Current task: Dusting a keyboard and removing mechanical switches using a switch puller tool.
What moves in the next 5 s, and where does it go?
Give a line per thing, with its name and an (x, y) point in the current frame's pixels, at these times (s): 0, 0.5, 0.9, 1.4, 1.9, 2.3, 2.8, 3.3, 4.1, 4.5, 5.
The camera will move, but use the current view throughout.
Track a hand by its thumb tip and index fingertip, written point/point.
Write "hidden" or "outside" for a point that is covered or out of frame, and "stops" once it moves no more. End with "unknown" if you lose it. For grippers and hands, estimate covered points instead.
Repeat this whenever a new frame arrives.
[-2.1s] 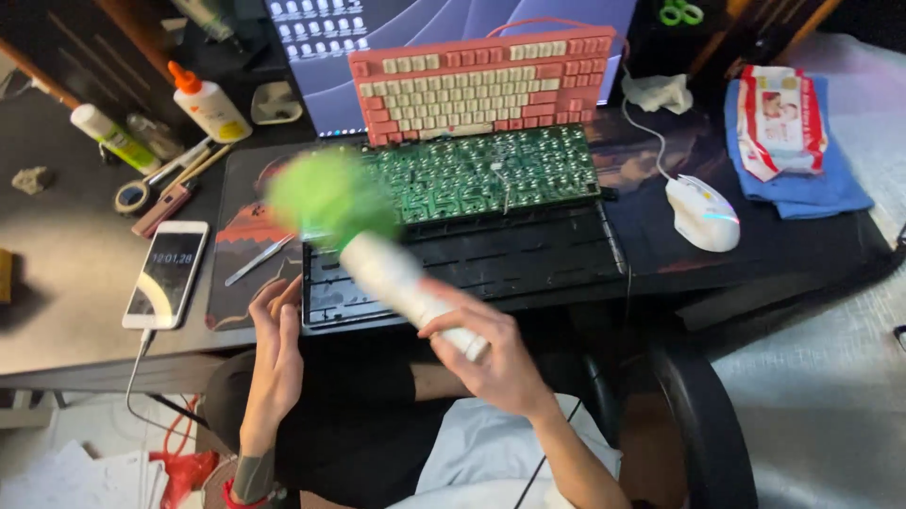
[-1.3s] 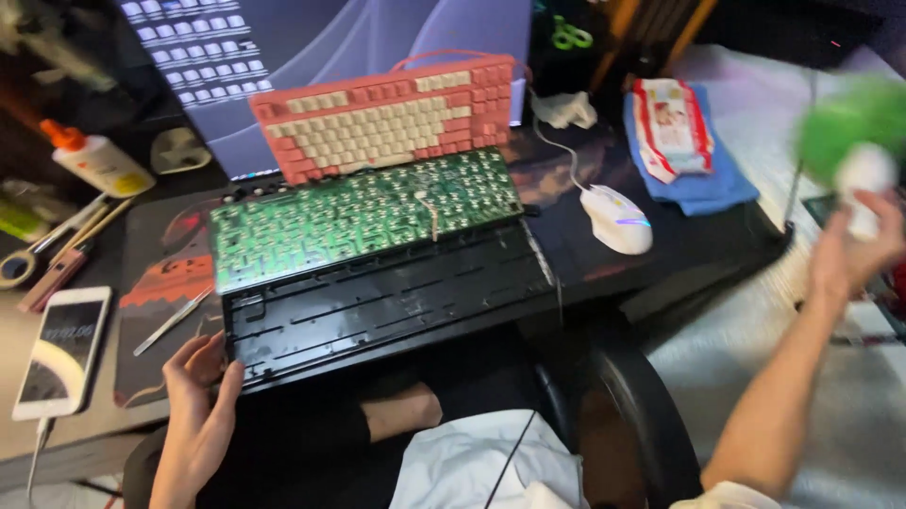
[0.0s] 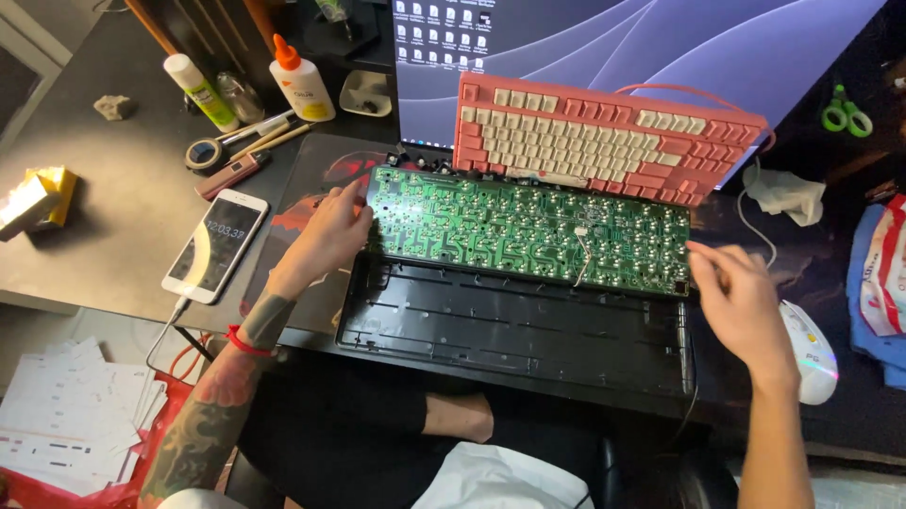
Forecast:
keyboard circuit board with blue switches: (528, 230) (528, 230) (540, 232) (541, 235) (541, 234) (536, 239) (535, 240) (534, 242) (539, 242) (542, 265) (528, 320)
left hand: (366, 207)/(360, 207) (369, 212)/(371, 190) (365, 219)/(361, 189) (355, 206)/(362, 191) (360, 211)/(358, 192) (357, 213)/(350, 194) (355, 216)/(350, 199) (352, 213)/(350, 192) (352, 212)/(349, 186) (336, 230)/(330, 216) (316, 306)/(325, 295)
right hand: (700, 260)/(690, 247) (689, 255)/(695, 237) (708, 264)/(710, 243) (709, 265)/(714, 245) (712, 263)/(714, 244) (666, 334)/(646, 322) (662, 508)/(615, 466) (735, 280)/(736, 253) (710, 270)/(719, 251) (737, 288)/(727, 280) (702, 376)/(710, 343)

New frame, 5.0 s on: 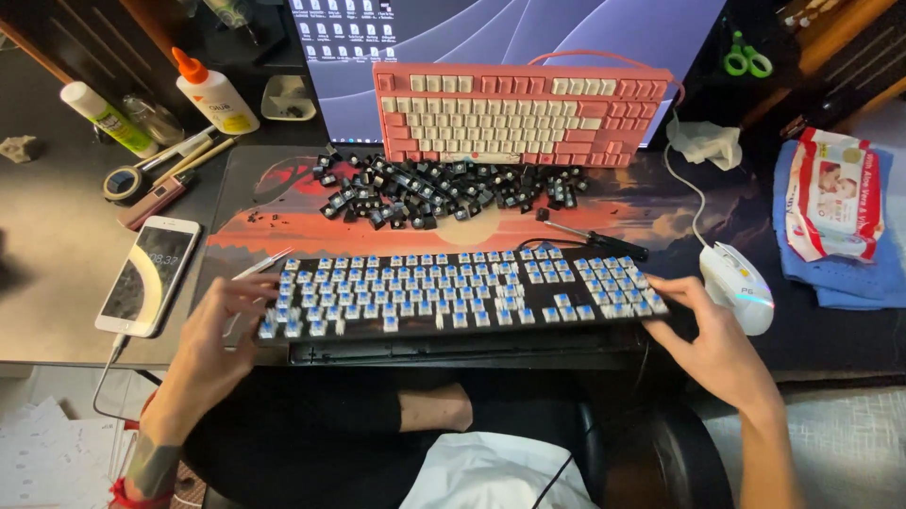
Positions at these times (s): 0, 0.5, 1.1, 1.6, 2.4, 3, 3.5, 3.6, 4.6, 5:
left hand: (258, 320)/(263, 306) (274, 332)/(292, 292) (300, 345)/(328, 281) (414, 379)/(430, 257) (402, 372)/(429, 252) (403, 371)/(427, 254) (402, 372)/(426, 255) (402, 375)/(424, 255) (390, 363)/(412, 248) (388, 366)/(405, 253)
right hand: (646, 324)/(650, 291) (638, 352)/(642, 296) (650, 343)/(647, 300) (682, 316)/(668, 301) (648, 291)/(644, 293) (654, 284)/(648, 292) (649, 285)/(644, 289) (659, 272)/(645, 272) (561, 364)/(539, 246) (560, 361)/(539, 248)

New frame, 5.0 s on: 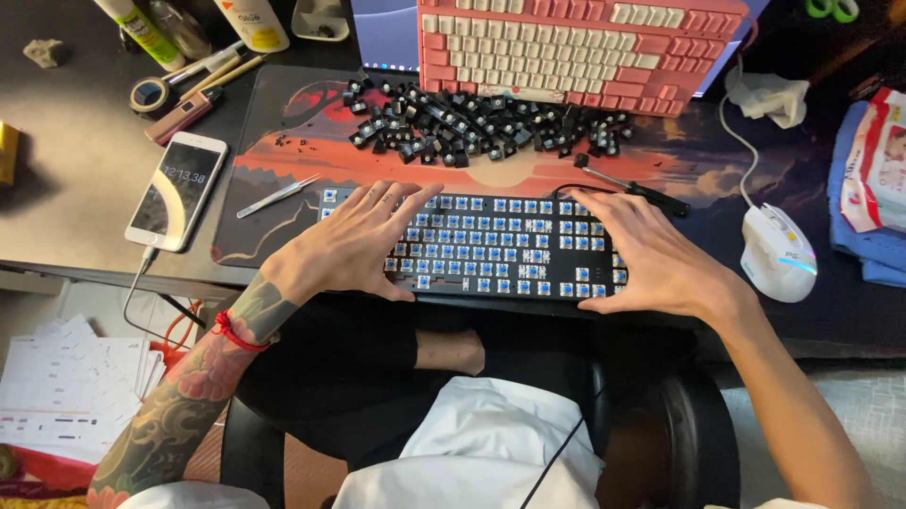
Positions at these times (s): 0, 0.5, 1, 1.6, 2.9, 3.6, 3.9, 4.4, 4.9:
left hand: (407, 304)/(432, 191) (408, 302)/(433, 188) (397, 300)/(431, 194) (402, 307)/(428, 189) (364, 308)/(374, 183) (344, 299)/(333, 179) (342, 296)/(327, 175) (319, 208)/(332, 192) (330, 204)/(336, 203)
right hand: (582, 313)/(572, 196) (584, 318)/(583, 190) (677, 261)/(665, 230) (617, 318)/(632, 200) (587, 321)/(581, 202) (600, 316)/(591, 196) (602, 317)/(594, 196) stops

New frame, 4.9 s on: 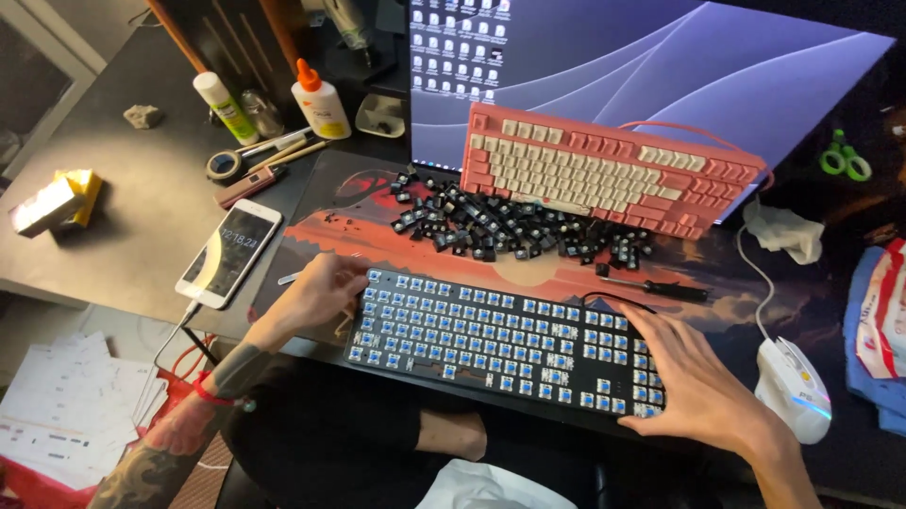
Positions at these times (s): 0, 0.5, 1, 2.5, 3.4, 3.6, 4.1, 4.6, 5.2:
black-handled screwdriver: (661, 288) (661, 288) (661, 288) (661, 288) (661, 288) (661, 288) (658, 283) (654, 278) (436, 248)
left hand: (367, 278)/(372, 276) (369, 280)/(378, 265) (386, 389)/(382, 261) (389, 382)/(378, 291) (390, 383)/(379, 291) (390, 383)/(379, 291) (403, 352)/(385, 277) (384, 326)/(387, 280) (383, 327)/(384, 291)
right hand: (620, 427)/(617, 305) (616, 424)/(621, 309) (557, 349)/(546, 317) (390, 273)/(395, 276) (388, 278)/(388, 279) (389, 268)/(385, 273) (605, 245)/(599, 243) (683, 293)/(682, 275) (446, 239)/(439, 232)

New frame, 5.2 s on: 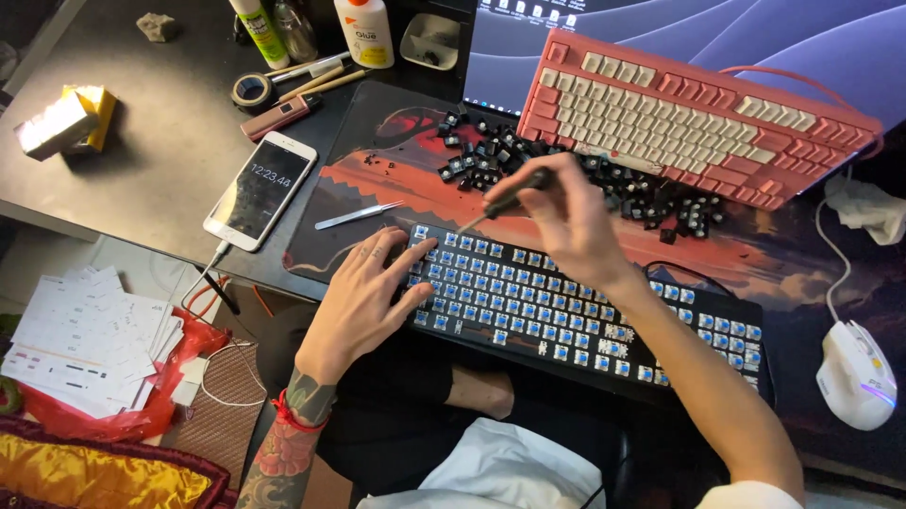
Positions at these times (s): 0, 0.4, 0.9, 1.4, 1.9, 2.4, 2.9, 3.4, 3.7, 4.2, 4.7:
black-handled screwdriver: (505, 202) (475, 199) (475, 199) (473, 202) (436, 200) (422, 223) (424, 226) (426, 220) (427, 216) (430, 210) (434, 206)
left hand: (432, 286)/(430, 246) (436, 289)/(430, 245) (436, 289)/(431, 243) (436, 289)/(432, 242) (422, 276)/(430, 245) (435, 227)/(419, 210) (444, 228)/(434, 209) (442, 235)/(444, 216) (416, 230)/(428, 213) (453, 227)/(433, 211) (448, 234)/(444, 213)
right hand: (521, 193)/(511, 184) (488, 192)/(481, 183) (485, 194)/(477, 185) (483, 200)/(476, 189) (421, 220)/(437, 200) (395, 207)/(438, 180) (432, 228)/(442, 199) (425, 226)/(446, 208) (417, 235)/(427, 196) (415, 222)/(456, 187) (430, 224)/(451, 211)

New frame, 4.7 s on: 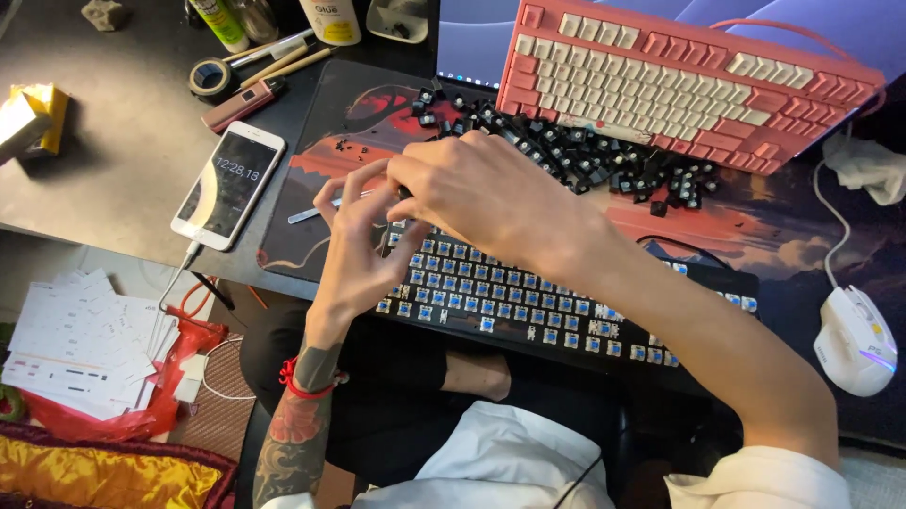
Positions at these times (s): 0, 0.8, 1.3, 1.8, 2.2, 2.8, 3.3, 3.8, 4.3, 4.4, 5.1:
black-handled screwdriver: (402, 195) (410, 191) (405, 192) hidden hidden hidden hidden hidden (429, 133) (439, 94) (394, 142)
left hand: (425, 223)/(418, 201) (417, 212)/(401, 199) (413, 221)/(406, 188) (418, 221)/(418, 203) (398, 214)/(413, 202) (403, 214)/(418, 201) (399, 219)/(412, 204) (396, 221)/(408, 208) (394, 227)/(408, 210) (404, 226)/(411, 211) (418, 224)/(413, 211)
right hand: (402, 214)/(423, 199) (389, 211)/(446, 184) (380, 215)/(435, 183) (427, 195)/(406, 173) (422, 200)/(396, 171) (427, 211)/(397, 181) (433, 211)/(410, 182) (421, 211)/(392, 179) (401, 121)/(454, 129) (419, 68)/(462, 68) (392, 152)/(387, 133)

